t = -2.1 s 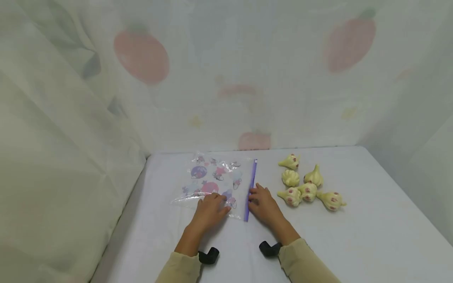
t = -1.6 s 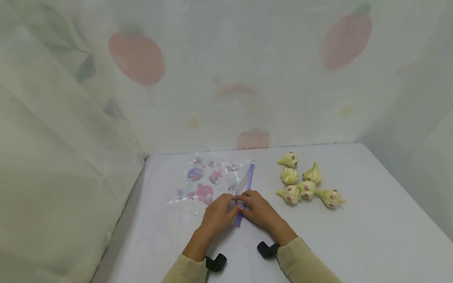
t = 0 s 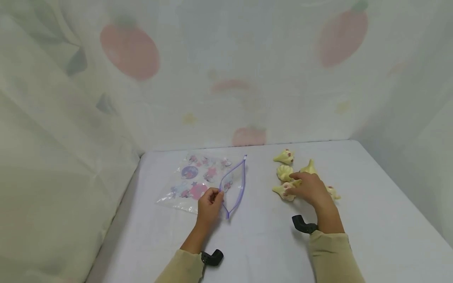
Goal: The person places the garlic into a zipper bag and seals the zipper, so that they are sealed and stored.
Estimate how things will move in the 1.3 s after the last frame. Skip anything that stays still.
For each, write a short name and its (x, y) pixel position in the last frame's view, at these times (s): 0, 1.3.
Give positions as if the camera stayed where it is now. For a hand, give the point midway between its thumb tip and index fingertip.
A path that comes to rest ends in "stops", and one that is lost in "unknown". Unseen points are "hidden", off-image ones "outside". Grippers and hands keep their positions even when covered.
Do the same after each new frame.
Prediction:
garlic bulb: (287, 191) (262, 187)
right hand: (283, 184) (255, 185)

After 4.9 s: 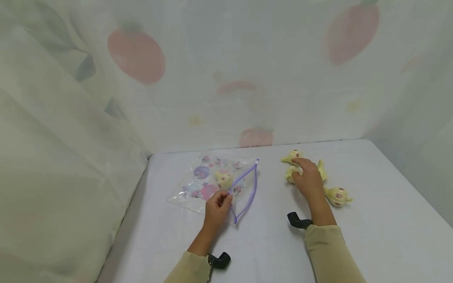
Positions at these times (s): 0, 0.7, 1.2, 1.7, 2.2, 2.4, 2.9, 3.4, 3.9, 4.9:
garlic bulb: (292, 175) (283, 178) (279, 178) (277, 178) (277, 177) (277, 177) (279, 172) (282, 169) stops
right hand: (290, 167) (277, 177) (272, 178) (272, 181) (271, 179) (270, 179) (273, 172) (277, 170) stops

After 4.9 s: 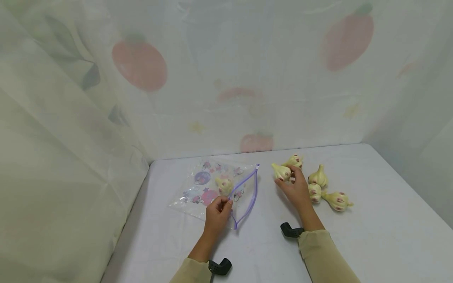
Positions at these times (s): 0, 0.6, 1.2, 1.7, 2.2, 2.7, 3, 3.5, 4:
garlic bulb: (282, 172) (274, 176) (265, 182) (249, 194) (244, 200) (242, 199) (239, 197) (226, 189) (225, 188)
right hand: (278, 174) (269, 177) (259, 183) (245, 195) (239, 202) (240, 206) (235, 204) (230, 207) (237, 200)

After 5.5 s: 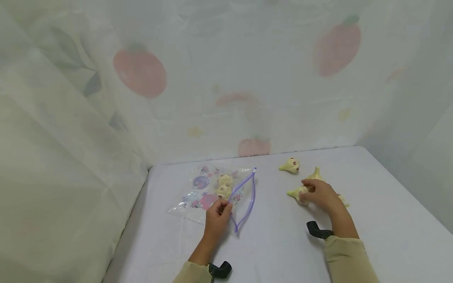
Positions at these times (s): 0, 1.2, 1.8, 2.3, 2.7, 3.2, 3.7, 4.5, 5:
garlic bulb: (302, 195) (285, 189) (285, 187) (286, 185) (286, 185) (286, 184) (285, 183) (282, 186) (280, 188)
right hand: (296, 189) (279, 188) (281, 186) (282, 181) (280, 185) stops

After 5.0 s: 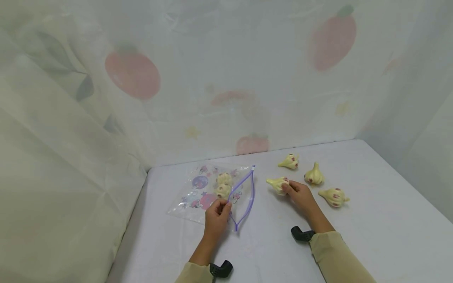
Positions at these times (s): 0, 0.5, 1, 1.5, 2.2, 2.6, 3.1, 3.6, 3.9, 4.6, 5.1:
garlic bulb: (280, 186) (268, 189) (252, 192) (244, 193) (241, 195) (239, 194) (233, 184) (229, 179) stops
right hand: (279, 184) (265, 190) (246, 193) (238, 194) (235, 193) (235, 195) (229, 198) (225, 198) (235, 197) (307, 180) (331, 186)

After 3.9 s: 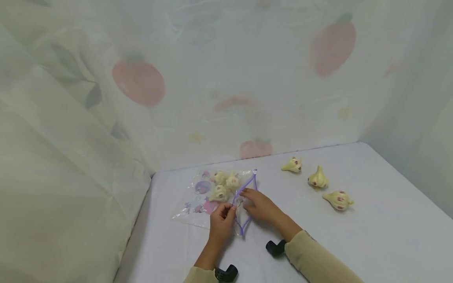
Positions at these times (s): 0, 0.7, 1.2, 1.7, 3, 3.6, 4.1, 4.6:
garlic bulb: (338, 200) (338, 200) (338, 200) (339, 198) (315, 191) (290, 186) (279, 184) (280, 185)
right hand: (238, 201) (310, 182) (335, 189) (333, 196) (310, 192) (284, 186) (272, 184) (275, 184)

